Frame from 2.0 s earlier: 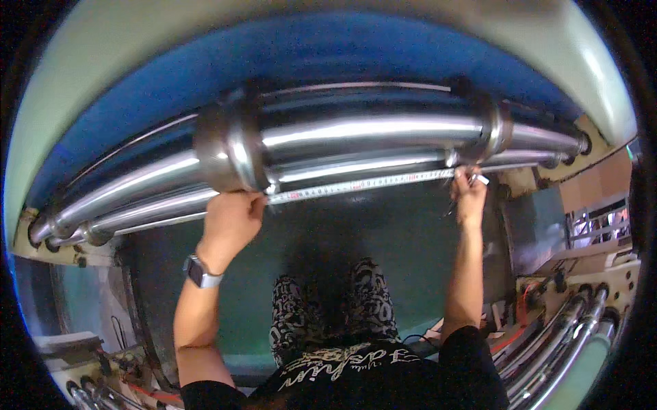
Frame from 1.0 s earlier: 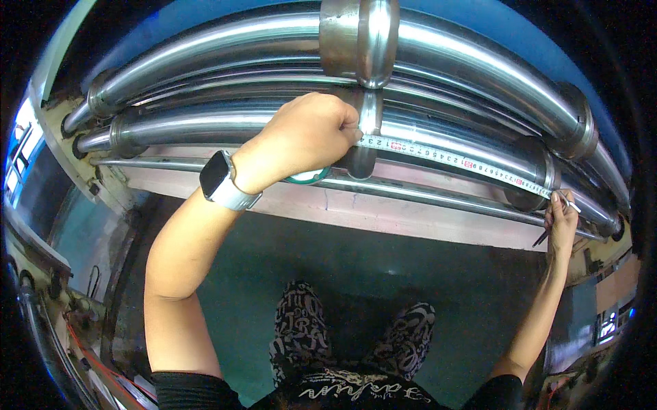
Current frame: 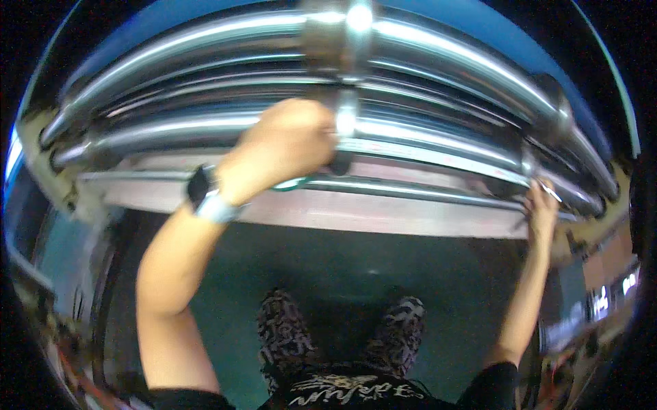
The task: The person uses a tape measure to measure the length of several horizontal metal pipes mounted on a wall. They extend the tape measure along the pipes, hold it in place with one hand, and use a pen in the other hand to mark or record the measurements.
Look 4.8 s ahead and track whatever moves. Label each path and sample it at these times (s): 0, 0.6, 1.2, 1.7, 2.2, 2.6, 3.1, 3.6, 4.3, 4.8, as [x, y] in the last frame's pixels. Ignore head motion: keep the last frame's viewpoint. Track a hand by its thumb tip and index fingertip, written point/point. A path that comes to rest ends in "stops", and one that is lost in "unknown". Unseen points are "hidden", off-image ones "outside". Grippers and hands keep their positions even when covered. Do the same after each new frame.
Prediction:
green tape measure with white blade: [416, 154] [409, 154] [412, 153] [410, 155] [413, 152] [413, 152] [424, 155] [394, 150] stops
silver L-shaped hex key: [536, 205] [470, 219] [466, 216] [465, 215] [465, 212] [466, 210] [517, 208] [515, 203] [516, 207] [515, 208]
left hand: [330, 137]/[315, 140] [303, 136]/[289, 147] [301, 135]/[288, 147] [299, 136]/[286, 148] [304, 134]/[291, 146] [305, 135]/[291, 148] [305, 134]/[291, 148] [310, 134]/[295, 140] [314, 138]/[299, 144] [314, 138]/[297, 145]
right hand: [533, 181]/[532, 180] [510, 190]/[483, 181] [512, 189]/[482, 177] [508, 191]/[482, 181] [509, 188]/[482, 176] [507, 189]/[482, 179] [521, 183]/[519, 186] [522, 178]/[520, 179] [528, 180]/[525, 183] [528, 180]/[524, 185]

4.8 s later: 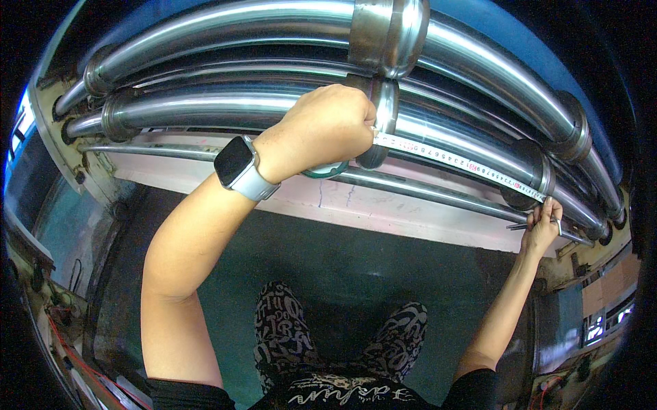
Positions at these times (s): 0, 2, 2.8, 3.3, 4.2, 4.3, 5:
green tape measure with white blade: [436, 155] [437, 157] [415, 190] [400, 213] [391, 202] stops
silver L-shaped hex key: [536, 224] [538, 224] [507, 248] [480, 277] [553, 204] [554, 204] [567, 193]
right hand: [550, 199]/[546, 204] [551, 199]/[548, 202] [507, 234]/[501, 237] [481, 271]/[473, 275] [556, 210]/[557, 201] [556, 210]/[557, 200] [558, 207]/[556, 194]

